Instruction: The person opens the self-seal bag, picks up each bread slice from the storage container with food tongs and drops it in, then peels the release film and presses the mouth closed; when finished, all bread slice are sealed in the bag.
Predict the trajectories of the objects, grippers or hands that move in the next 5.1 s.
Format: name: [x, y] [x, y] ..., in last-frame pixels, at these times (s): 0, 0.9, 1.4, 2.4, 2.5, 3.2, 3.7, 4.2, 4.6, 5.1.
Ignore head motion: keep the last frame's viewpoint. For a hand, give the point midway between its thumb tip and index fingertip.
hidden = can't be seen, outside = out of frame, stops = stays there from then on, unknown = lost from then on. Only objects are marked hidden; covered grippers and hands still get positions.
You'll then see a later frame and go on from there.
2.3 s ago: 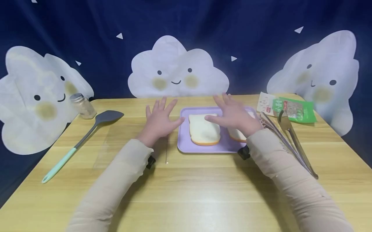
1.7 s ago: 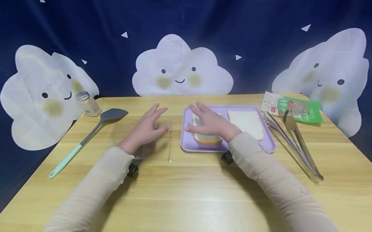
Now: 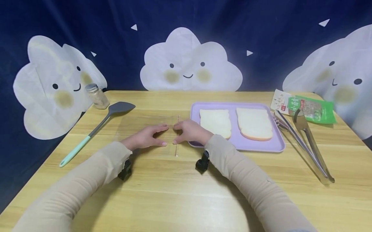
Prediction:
metal food tongs: [306, 144] [306, 144] [306, 144] [306, 144] [306, 144] [306, 144] [306, 144] [306, 144] [310, 144] [311, 137]
left hand: [166, 135] [161, 136] [154, 132] [149, 126] [149, 127] [153, 127] [153, 127] [154, 126] stops
right hand: [172, 135] [171, 136] [171, 137] [172, 136] [172, 134] [240, 110] [305, 126] unknown

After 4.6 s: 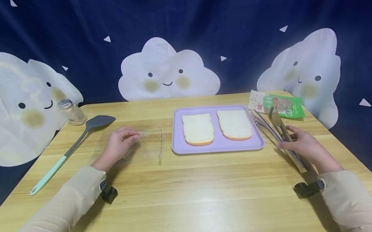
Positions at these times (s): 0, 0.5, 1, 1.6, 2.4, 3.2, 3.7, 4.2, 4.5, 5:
metal food tongs: [281, 139] [281, 132] [270, 130] [252, 134] [237, 137] [230, 135] [226, 135] [225, 133] [223, 130] [209, 132]
white bread slice: [198, 129] [198, 129] [198, 129] [198, 129] [198, 129] [195, 129] [192, 130] [191, 129] [191, 125] [187, 125]
right hand: [282, 135] [284, 134] [272, 131] [255, 133] [240, 136] [232, 135] [228, 136] [227, 135] [226, 131] [212, 133]

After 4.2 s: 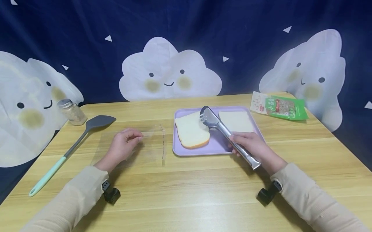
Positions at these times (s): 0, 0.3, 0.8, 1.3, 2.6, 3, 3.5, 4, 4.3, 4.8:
metal food tongs: [229, 136] [227, 133] [212, 135] [215, 138] [231, 125] [231, 126] [232, 125] [226, 129] [218, 133] [211, 142]
white bread slice: [192, 130] [192, 126] [188, 126] [187, 126] [205, 113] [202, 115] [201, 117] [192, 124] [182, 126] [174, 140]
right hand: [230, 137] [228, 133] [214, 135] [214, 137] [237, 131] [237, 129] [238, 128] [232, 133] [224, 137] [215, 145]

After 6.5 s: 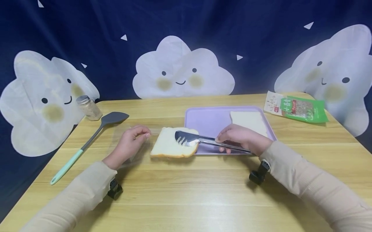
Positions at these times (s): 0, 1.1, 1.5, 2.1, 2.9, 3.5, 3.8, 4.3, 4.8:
metal food tongs: [213, 142] [209, 143] [206, 145] [202, 143] [198, 143] [198, 144] [195, 144] [192, 142] [191, 142]
white bread slice: [175, 143] [170, 144] [168, 146] [165, 145] [162, 144] [162, 144] [159, 145] [157, 142] [155, 142]
right hand: [216, 144] [211, 144] [208, 144] [205, 143] [201, 144] [201, 144] [197, 144] [194, 142] [193, 143]

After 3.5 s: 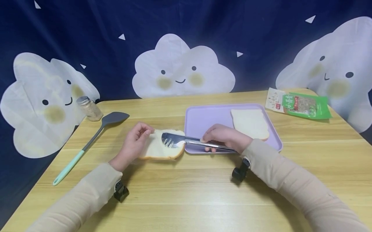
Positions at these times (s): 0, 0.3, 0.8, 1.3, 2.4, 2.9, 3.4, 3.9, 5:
metal food tongs: [198, 143] [195, 143] [192, 141] [191, 141] [187, 142] [188, 142] [199, 144] [197, 144] [193, 143]
white bread slice: [162, 144] [159, 145] [157, 142] [155, 142] [151, 144] [152, 144] [151, 145] [149, 146] [146, 146]
right hand: [201, 144] [197, 144] [194, 141] [193, 143] [186, 144] [188, 143] [201, 145] [200, 143] [196, 143]

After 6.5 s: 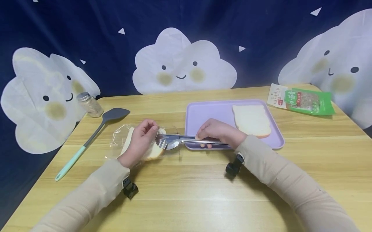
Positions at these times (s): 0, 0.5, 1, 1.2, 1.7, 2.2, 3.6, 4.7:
left hand: [155, 128] [151, 128] [143, 131] [145, 133] [142, 128] [145, 127] [164, 136] [164, 134]

